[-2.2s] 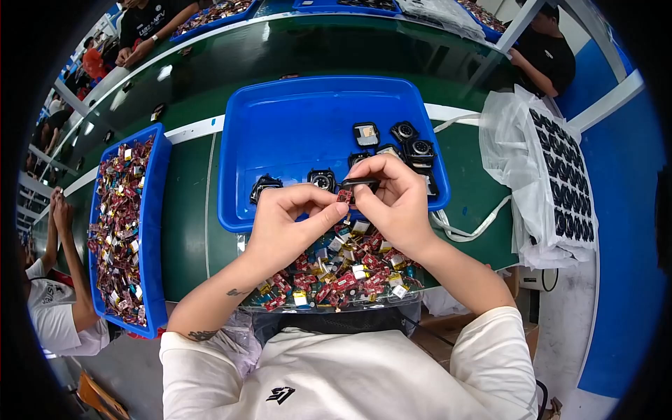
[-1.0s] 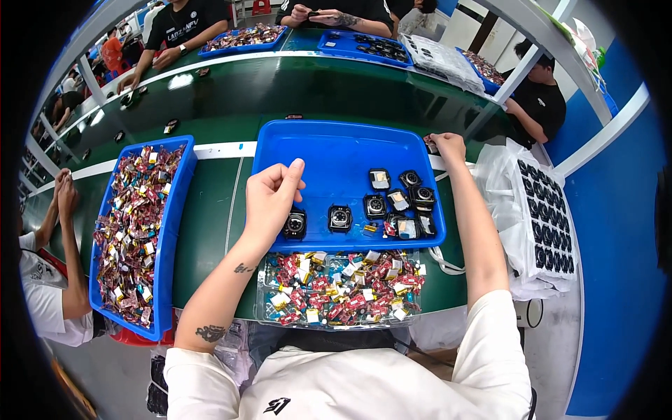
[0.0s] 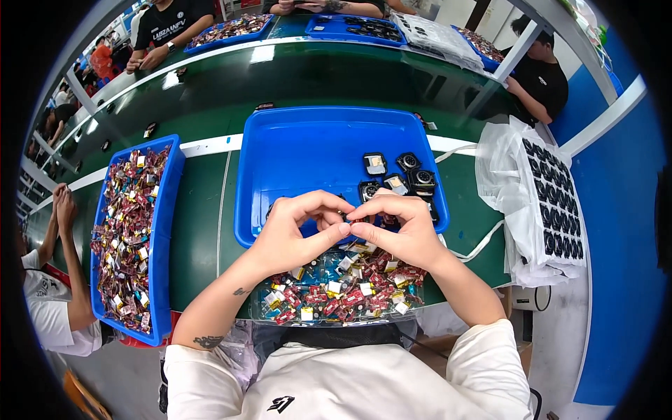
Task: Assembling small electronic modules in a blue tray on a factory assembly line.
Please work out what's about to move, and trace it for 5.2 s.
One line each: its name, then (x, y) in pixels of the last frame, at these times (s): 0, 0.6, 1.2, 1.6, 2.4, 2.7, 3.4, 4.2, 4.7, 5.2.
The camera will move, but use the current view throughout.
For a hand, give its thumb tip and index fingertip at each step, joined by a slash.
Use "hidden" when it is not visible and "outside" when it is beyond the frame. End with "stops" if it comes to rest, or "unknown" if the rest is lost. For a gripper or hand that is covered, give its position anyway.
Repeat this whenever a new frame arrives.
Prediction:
red circuit board with battery: (348, 220) (360, 219) (344, 217) (340, 229) (328, 226) (329, 226) (307, 190) (307, 210) (306, 210) (321, 208)
left hand: (343, 228)/(350, 210) (341, 232)/(357, 223) (340, 225)/(344, 217) (331, 226)/(335, 221) (348, 228)/(348, 224) (350, 231)/(350, 229) (310, 181)/(314, 182) (330, 201)/(330, 199) (328, 199)/(327, 201) (333, 203)/(335, 196)
right hand: (357, 230)/(353, 218) (370, 215)/(367, 213) (364, 217)/(366, 197) (349, 244)/(347, 228) (366, 217)/(359, 226) (374, 204)/(369, 210) (338, 213)/(331, 190) (340, 206)/(328, 190) (337, 203)/(327, 189) (343, 195)/(333, 187)

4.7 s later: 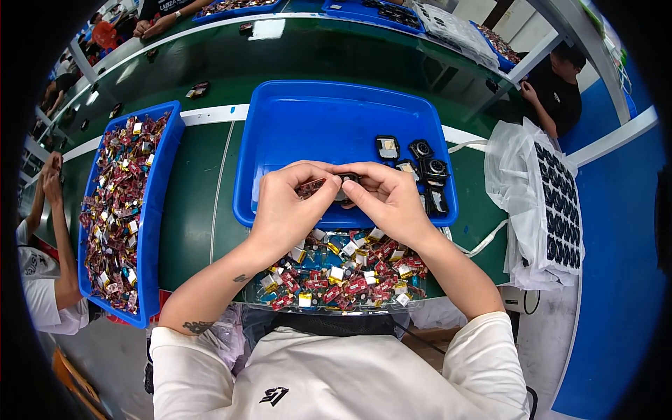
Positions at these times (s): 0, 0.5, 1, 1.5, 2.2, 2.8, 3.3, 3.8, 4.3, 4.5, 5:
black watch case: (348, 186) (356, 182) (370, 173) (364, 178) (417, 114) (427, 111) (436, 109) hidden hidden hidden hidden
red circuit board with battery: (311, 189) (327, 189) (354, 180) (351, 182) (412, 121) hidden hidden hidden hidden hidden hidden
left hand: (335, 179)/(334, 181) (341, 184)/(344, 177) (347, 189)/(345, 186) (345, 185)/(337, 176) (347, 192)/(346, 187) (316, 151)/(333, 156) (291, 147)/(307, 132) (346, 191)/(349, 182) (352, 204)/(352, 193) (355, 203)/(351, 194) (358, 202)/(341, 191)
right hand: (345, 185)/(334, 169) (352, 177)/(342, 167) (366, 170)/(362, 160) (358, 182)/(359, 166) (421, 107)/(416, 102) (430, 93)/(433, 88) (322, 237)/(318, 215) (376, 181)/(377, 163) (375, 182)/(379, 164) (376, 183)/(379, 164) (367, 193)/(374, 182)

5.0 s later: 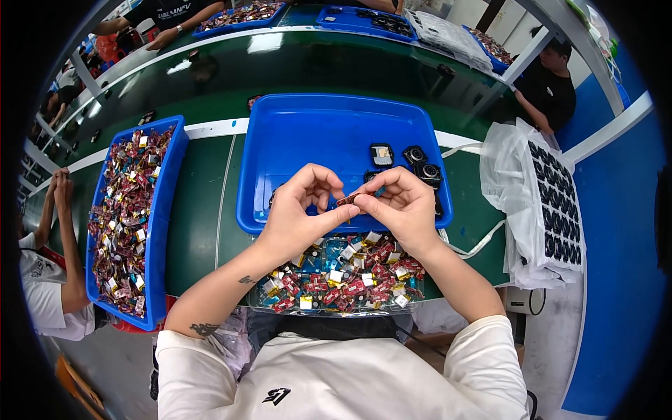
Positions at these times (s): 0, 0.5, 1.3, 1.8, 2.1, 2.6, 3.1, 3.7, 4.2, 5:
black watch case: hidden hidden hidden hidden hidden hidden (304, 185) (342, 191) stops
red circuit board with battery: (348, 199) (335, 196) (322, 204) (331, 211) (283, 165) (267, 157) (270, 153) (311, 193) stops
left hand: (354, 207)/(337, 198) (346, 203)/(336, 192) (344, 205)/(342, 203) (345, 207)/(344, 205) (281, 145)/(289, 149) (258, 129)/(267, 129) (270, 133)/(276, 134) (329, 188)/(324, 187) (327, 189)/(326, 190) (332, 191)/(330, 190)
right hand: (362, 199)/(369, 188) (360, 198)/(357, 182) (363, 201)/(359, 203) (366, 196)/(367, 200) (347, 244)/(354, 239) (332, 219)/(307, 201) (313, 188)/(309, 182) (347, 194)/(335, 178) stops

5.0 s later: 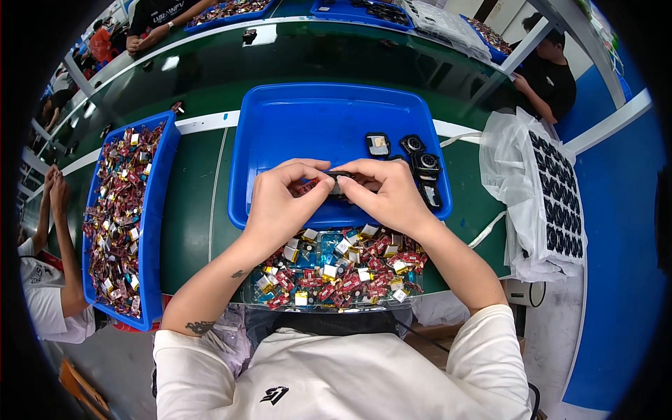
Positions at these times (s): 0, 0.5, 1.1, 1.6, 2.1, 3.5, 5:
black watch case: (339, 184) (350, 177) (354, 171) (347, 177) (418, 78) hidden (347, 68)
red circuit board with battery: (308, 187) (332, 183) (339, 183) (339, 189) (414, 82) hidden (343, 72)
left hand: (327, 182)/(325, 182) (334, 184)/(331, 181) (333, 184)/(333, 180) (333, 183)/(318, 176) (344, 189)/(334, 199) (338, 198)/(339, 200) (345, 211)/(336, 199)
right hand: (342, 183)/(333, 172) (349, 171)/(345, 167) (350, 174)/(347, 165) (342, 185)/(346, 176) (422, 73)/(422, 78) (360, 208)/(355, 199) (363, 204)/(356, 189)

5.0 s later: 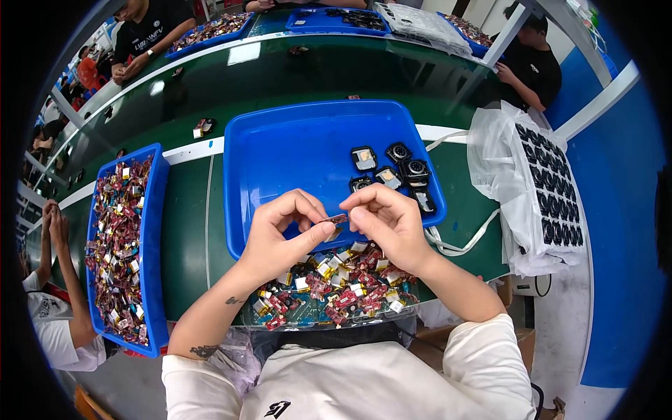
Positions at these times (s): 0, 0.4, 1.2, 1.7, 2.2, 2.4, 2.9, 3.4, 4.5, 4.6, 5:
black watch case: (363, 159) (363, 159) (363, 159) (363, 159) (366, 161) (340, 170) (318, 199) (319, 204) (327, 194) (329, 193) (333, 195)
red circuit board with battery: (335, 220) (315, 222) (305, 223) (290, 207) (288, 209) (283, 212) (282, 210) (286, 211) (306, 201) (310, 201) (321, 207)
left hand: (331, 230)/(321, 219) (333, 228)/(327, 223) (327, 224)/(329, 221) (309, 203)/(310, 207) (315, 205)/(315, 204) (314, 202)/(314, 201) (305, 197)/(307, 200) (307, 199)/(309, 201) (312, 203)/(309, 194) (313, 204)/(310, 198) (317, 208)/(315, 203)
right hand: (348, 221)/(341, 207) (349, 220)/(345, 203) (349, 227)/(346, 223) (341, 251)/(352, 244) (367, 164)/(363, 145) (345, 167)/(344, 151) (319, 203)/(308, 183) (321, 207)/(311, 186) (334, 186)/(326, 176) (332, 188)/(327, 176) (329, 198)/(329, 189)

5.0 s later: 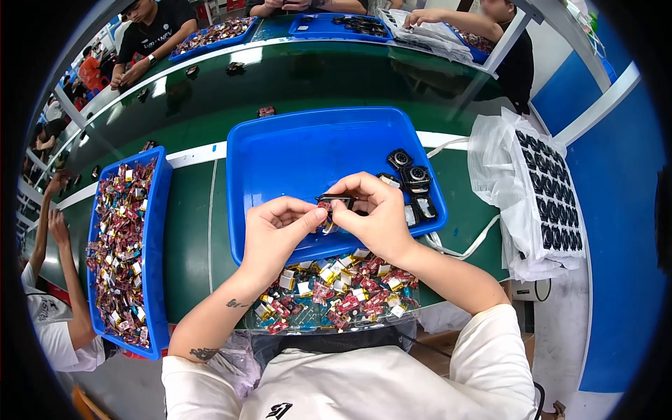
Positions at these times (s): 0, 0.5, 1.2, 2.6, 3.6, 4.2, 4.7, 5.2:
black watch case: (336, 201) (332, 199) (405, 94) (360, 107) stops
red circuit board with battery: (324, 212) (326, 215) (399, 98) (356, 108) stops
red circuit board with battery: hidden hidden hidden hidden (336, 239) (332, 241) (327, 219) (315, 233)
left hand: (321, 213)/(318, 209) (317, 206)/(309, 208) (347, 262)/(339, 251) (336, 239)/(333, 217) (334, 247)/(331, 174) (334, 243)/(323, 168) (328, 225)/(323, 205) (338, 235)/(336, 229)
right hand: (332, 204)/(332, 195) (330, 205)/(326, 192) (405, 92)/(405, 90) (363, 210)/(366, 203) (346, 239)/(334, 226) (348, 243)/(345, 235) (351, 237)/(349, 217) (355, 232)/(357, 226)

